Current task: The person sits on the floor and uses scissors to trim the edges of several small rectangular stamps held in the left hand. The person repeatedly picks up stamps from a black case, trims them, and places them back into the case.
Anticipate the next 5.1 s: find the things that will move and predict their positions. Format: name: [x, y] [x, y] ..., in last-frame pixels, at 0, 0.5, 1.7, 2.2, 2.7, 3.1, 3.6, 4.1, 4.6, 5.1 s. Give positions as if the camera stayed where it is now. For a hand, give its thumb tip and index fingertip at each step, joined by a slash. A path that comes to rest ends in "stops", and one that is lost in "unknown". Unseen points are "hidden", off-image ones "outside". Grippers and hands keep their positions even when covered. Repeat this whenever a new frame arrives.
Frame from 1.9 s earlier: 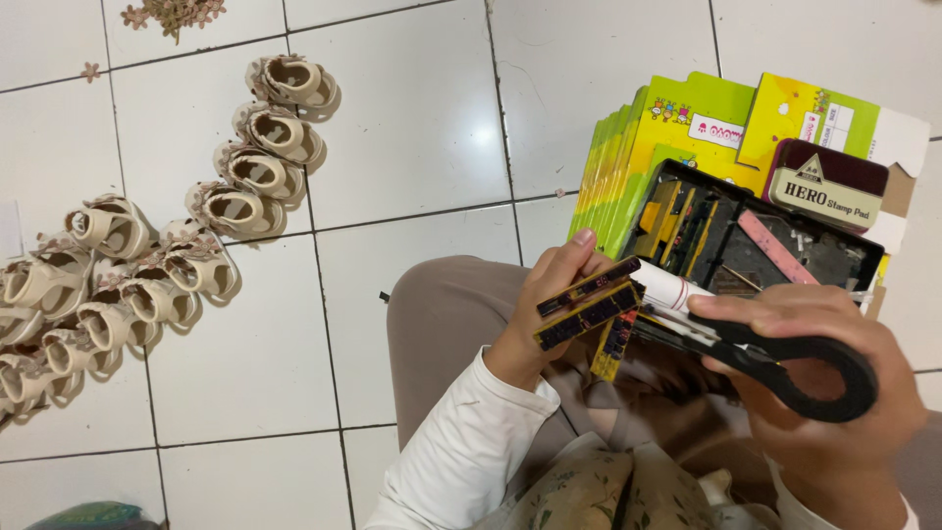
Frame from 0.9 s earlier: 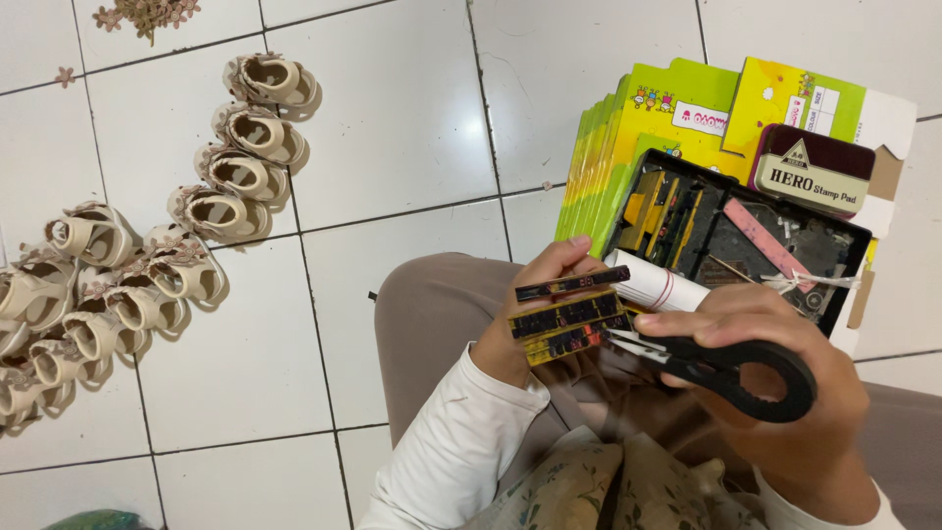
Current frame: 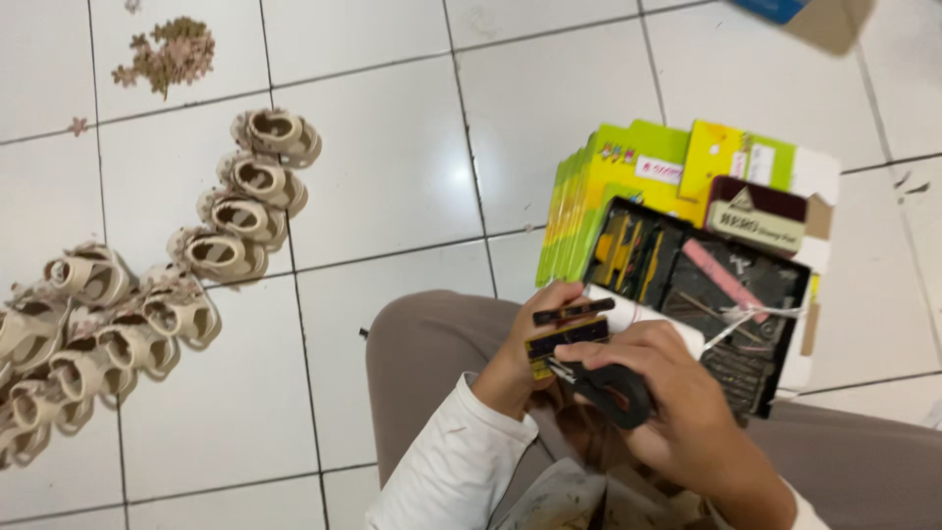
black-handled thread snips: [601, 386] [586, 361] [697, 332] [701, 329] [713, 327] [718, 341] [706, 344] [715, 357] [759, 362] [752, 397]
bunch of yellow-and-black rectangular stamps: [567, 336] [556, 320] [529, 246] [533, 234] [528, 254] [589, 302] [643, 337] [653, 344] [649, 331] [640, 349]
left hand: [575, 278]/[592, 299] [567, 263]/[582, 277] [499, 232]/[527, 236] [524, 242]/[534, 233] [531, 276]/[536, 247] [583, 325]/[589, 298] [647, 371]/[655, 350] [650, 379]/[663, 357] [655, 358]/[657, 336] [656, 377]/[657, 348]
right hand: [593, 394]/[594, 353] [577, 378]/[573, 336] [663, 348]/[692, 305] [668, 342]/[694, 302] [680, 343]/[709, 306] [703, 361]/[697, 330] [665, 343]/[664, 320] [665, 345]/[664, 326] [721, 372]/[752, 348] [699, 383]/[698, 356]

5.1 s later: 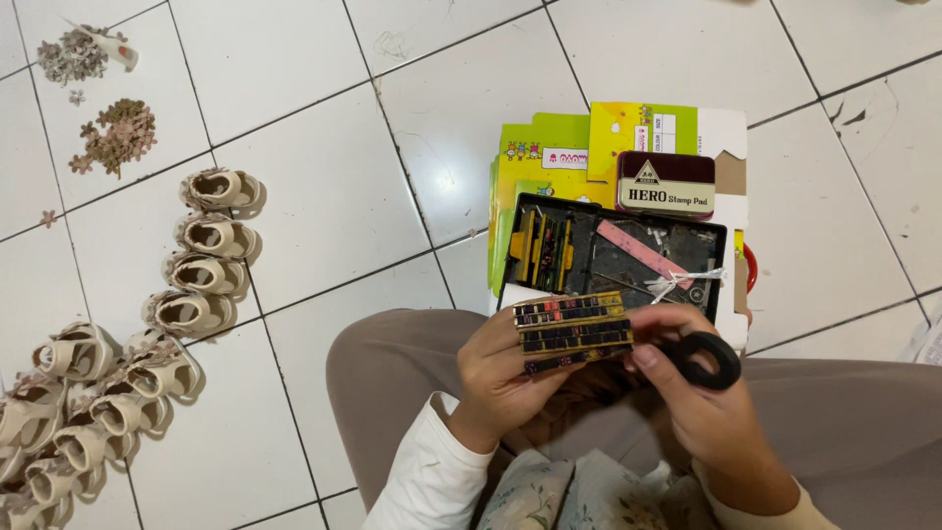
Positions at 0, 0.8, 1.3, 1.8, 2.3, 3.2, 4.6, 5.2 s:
black-handled thread snips: [692, 358] [691, 364] [696, 358] [708, 353] [773, 315] [729, 312] [752, 313] [716, 313]
bunch of yellow-and-black rectangular stamps: [574, 331] [576, 335] [572, 336] [574, 342] [545, 335] [465, 304] [460, 311] [462, 311]
knotted white string: [673, 281] [673, 281] [673, 281] [673, 281] [673, 281] [693, 285] hidden hidden
left hand: [585, 356]/[577, 330] [589, 359]/[584, 338] [578, 358]/[572, 336] [574, 362]/[570, 343] [558, 348]/[547, 331] [491, 315]/[473, 302] [486, 320]/[466, 310] [489, 320]/[468, 315]
right hand: [641, 354]/[638, 327] [634, 362]/[634, 339] [643, 362]/[647, 346] [673, 375]/[702, 339] [725, 324]/[767, 294] [700, 304]/[703, 287] [735, 296]/[724, 274] [698, 304]/[703, 280]

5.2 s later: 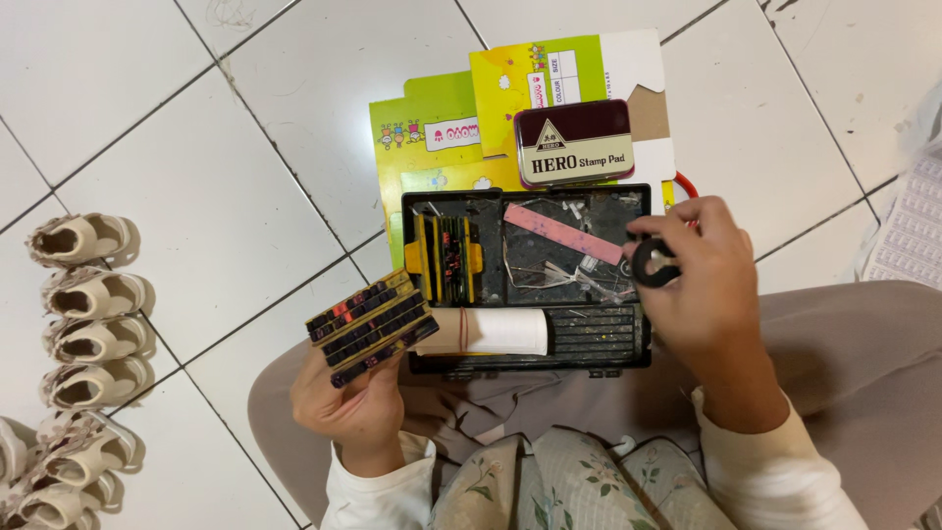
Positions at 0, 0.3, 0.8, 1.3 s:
black-handled thread snips: [653, 262] [626, 269] [683, 251] [677, 244]
right hand: [634, 255]/[635, 228] [627, 265]/[613, 246] [646, 244]/[662, 232] [642, 237]/[665, 223]

